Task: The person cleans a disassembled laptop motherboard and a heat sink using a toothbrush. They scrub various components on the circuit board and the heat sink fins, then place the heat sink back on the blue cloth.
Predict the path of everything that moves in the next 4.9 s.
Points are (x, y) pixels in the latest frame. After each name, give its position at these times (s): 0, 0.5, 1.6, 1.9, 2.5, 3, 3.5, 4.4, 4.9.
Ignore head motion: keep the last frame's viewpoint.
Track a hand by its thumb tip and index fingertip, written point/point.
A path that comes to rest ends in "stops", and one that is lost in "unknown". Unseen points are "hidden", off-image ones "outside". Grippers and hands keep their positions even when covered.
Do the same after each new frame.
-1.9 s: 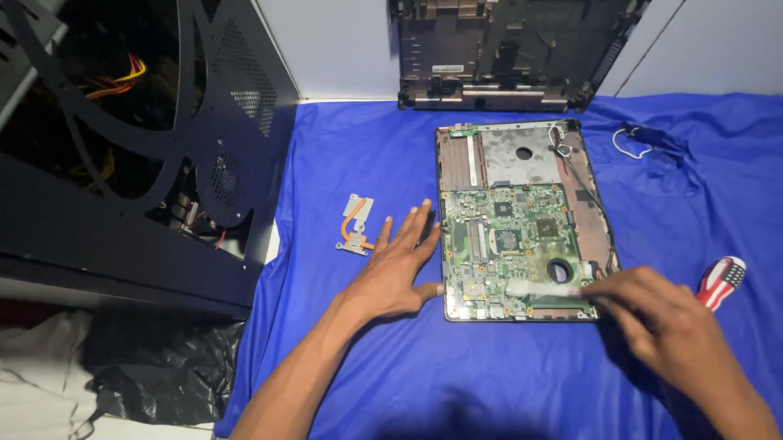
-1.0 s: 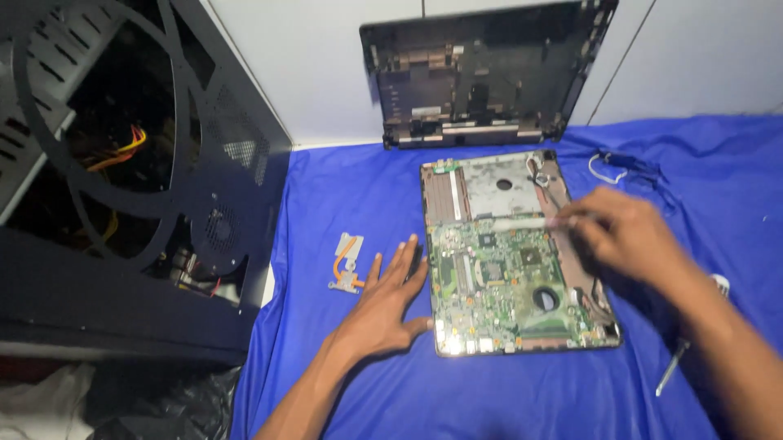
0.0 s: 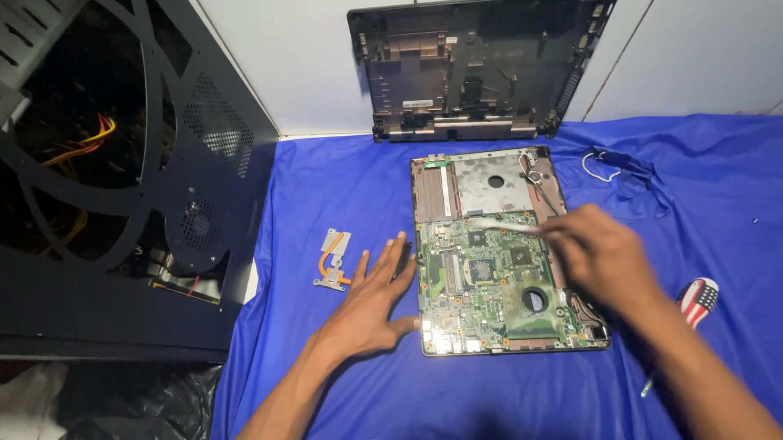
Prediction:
white and pink toothbrush: (533, 230) (489, 239) (545, 256) (566, 262) (586, 231) (571, 236) (534, 226) (457, 284) (482, 275)
right hand: (550, 238)/(539, 232) (511, 262)/(496, 240) (578, 257)/(554, 249) (575, 263)/(580, 262) (599, 236)/(608, 229) (587, 238)/(592, 235) (547, 231)/(548, 225) (471, 316)/(469, 297) (491, 313)/(487, 281)

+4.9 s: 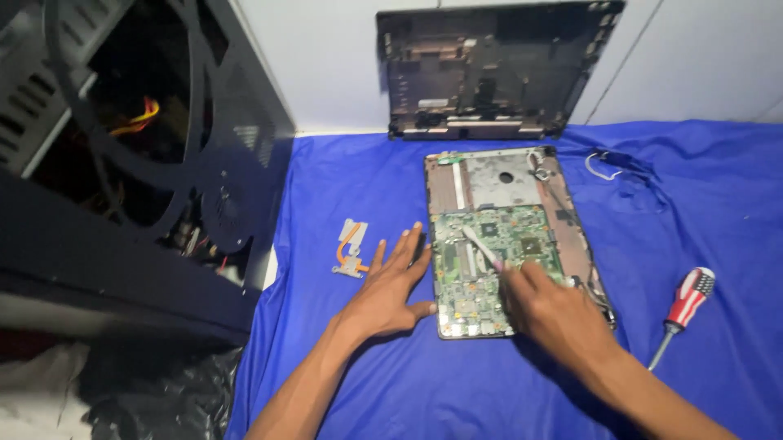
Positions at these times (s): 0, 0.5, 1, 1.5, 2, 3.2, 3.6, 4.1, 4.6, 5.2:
white and pink toothbrush: (497, 262) (517, 318) (542, 281) (536, 234) (535, 243) (518, 252) (526, 248) (531, 244) (529, 245) (532, 236)
heat sink with copper pipe: (352, 258) (352, 258) (366, 249) (446, 247) (439, 264) (437, 269) (432, 258) (428, 258) (431, 259) (440, 260)
left hand: (432, 310)/(433, 245) (440, 293)/(440, 242) (404, 282)/(400, 265) (476, 260)/(470, 244) (471, 281)/(463, 260) (469, 284)/(461, 274) (461, 275)/(455, 262) (456, 274)/(452, 259) (455, 276)/(451, 259) (466, 277)/(460, 260)
right hand: (506, 297)/(502, 267) (538, 355)/(527, 324) (560, 284)/(555, 273) (555, 236)/(549, 227) (568, 252)/(549, 242) (552, 260)/(531, 250) (553, 257)/(542, 245) (564, 254)/(547, 242) (556, 257)/(547, 242) (567, 252)/(552, 235)

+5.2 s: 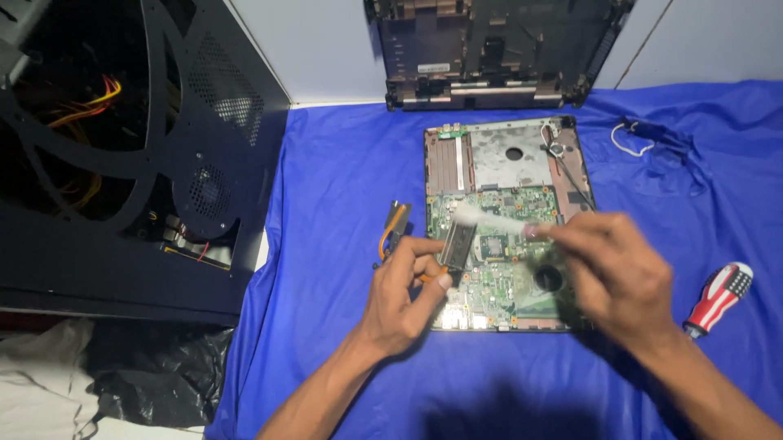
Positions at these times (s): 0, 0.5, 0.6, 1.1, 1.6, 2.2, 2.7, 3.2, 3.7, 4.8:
white and pink toothbrush: (527, 230) (522, 233) (508, 253) (508, 252) (535, 226) (517, 252) (507, 252) (498, 242) (503, 245) (504, 249)
heat sink with copper pipe: (422, 254) (420, 254) (417, 254) (416, 253) (390, 245) (389, 247) (398, 245) (418, 254) stops
right hand: (568, 248)/(549, 231) (561, 257)/(545, 236) (554, 265)/(528, 255) (570, 278)/(531, 258) (582, 247)/(557, 229) (561, 266)/(532, 254) (550, 267)/(524, 251) (535, 261)/(514, 243) (538, 261)/(517, 245) (540, 267)/(520, 250)

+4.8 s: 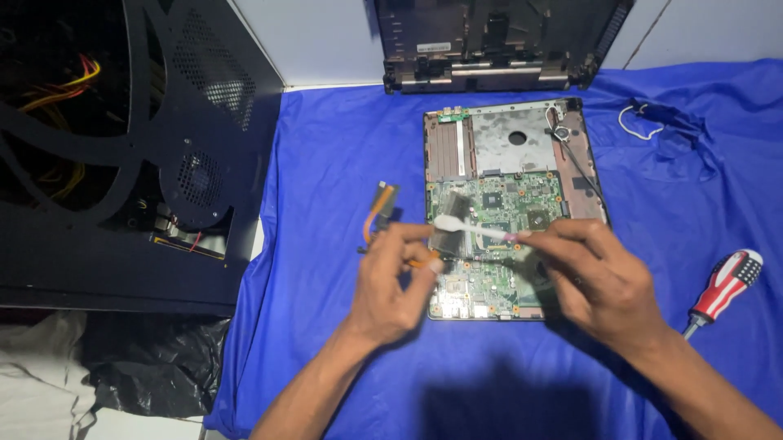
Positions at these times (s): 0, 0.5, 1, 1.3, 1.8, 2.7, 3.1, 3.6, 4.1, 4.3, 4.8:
white and pink toothbrush: (508, 237) (515, 234) (508, 250) (517, 237) (613, 235) (550, 219) (598, 192) (570, 210) (602, 199) (594, 213) (560, 227)
heat sink with copper pipe: (412, 242) (410, 241) (416, 245) (412, 243) (514, 253) (472, 218) (455, 215) (482, 224) (538, 271) (573, 315) (482, 267)
left hand: (438, 260)/(437, 245) (432, 258)/(430, 238) (440, 261)/(438, 246) (437, 260)/(432, 243) (502, 344)/(530, 338) (431, 246)/(451, 224) (426, 257)/(439, 224) (464, 253)/(473, 237) (501, 302)/(515, 301) (529, 339)/(533, 332) (455, 255)/(453, 219)
right hand: (545, 255)/(524, 238) (552, 255)/(532, 237) (561, 263)/(528, 252) (568, 249)/(537, 235) (565, 234)/(563, 244) (572, 223)/(558, 216) (618, 199)/(605, 190) (595, 221)/(588, 206) (608, 212)/(601, 198) (575, 238)/(591, 257) (540, 242)/(554, 250)

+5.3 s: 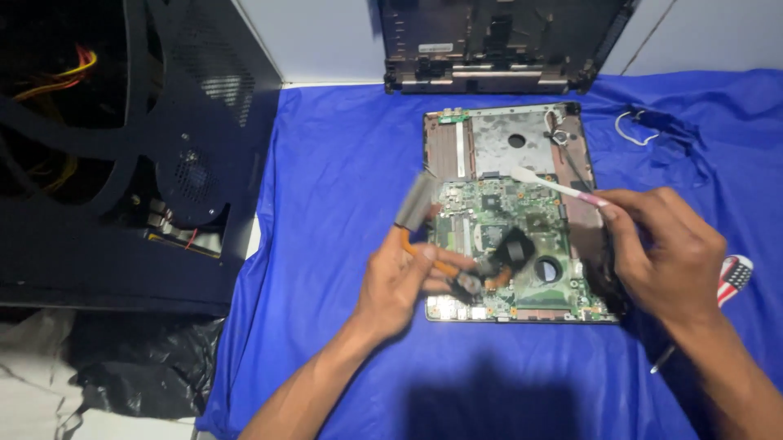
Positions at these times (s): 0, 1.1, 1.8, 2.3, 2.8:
white and pink toothbrush: (585, 197) (565, 218) (535, 226) (479, 231) (497, 213)
heat sink with copper pipe: (459, 269) (429, 302) (366, 218) (351, 241) (338, 245)
left hand: (433, 248)/(434, 207) (421, 247)/(440, 227) (364, 252)/(406, 214) (415, 260)/(412, 214) (423, 260)/(417, 216)
right hand: (610, 201)/(595, 197) (590, 225)/(577, 215) (553, 233)/(544, 224) (495, 271)/(489, 250) (524, 231)/(500, 211)

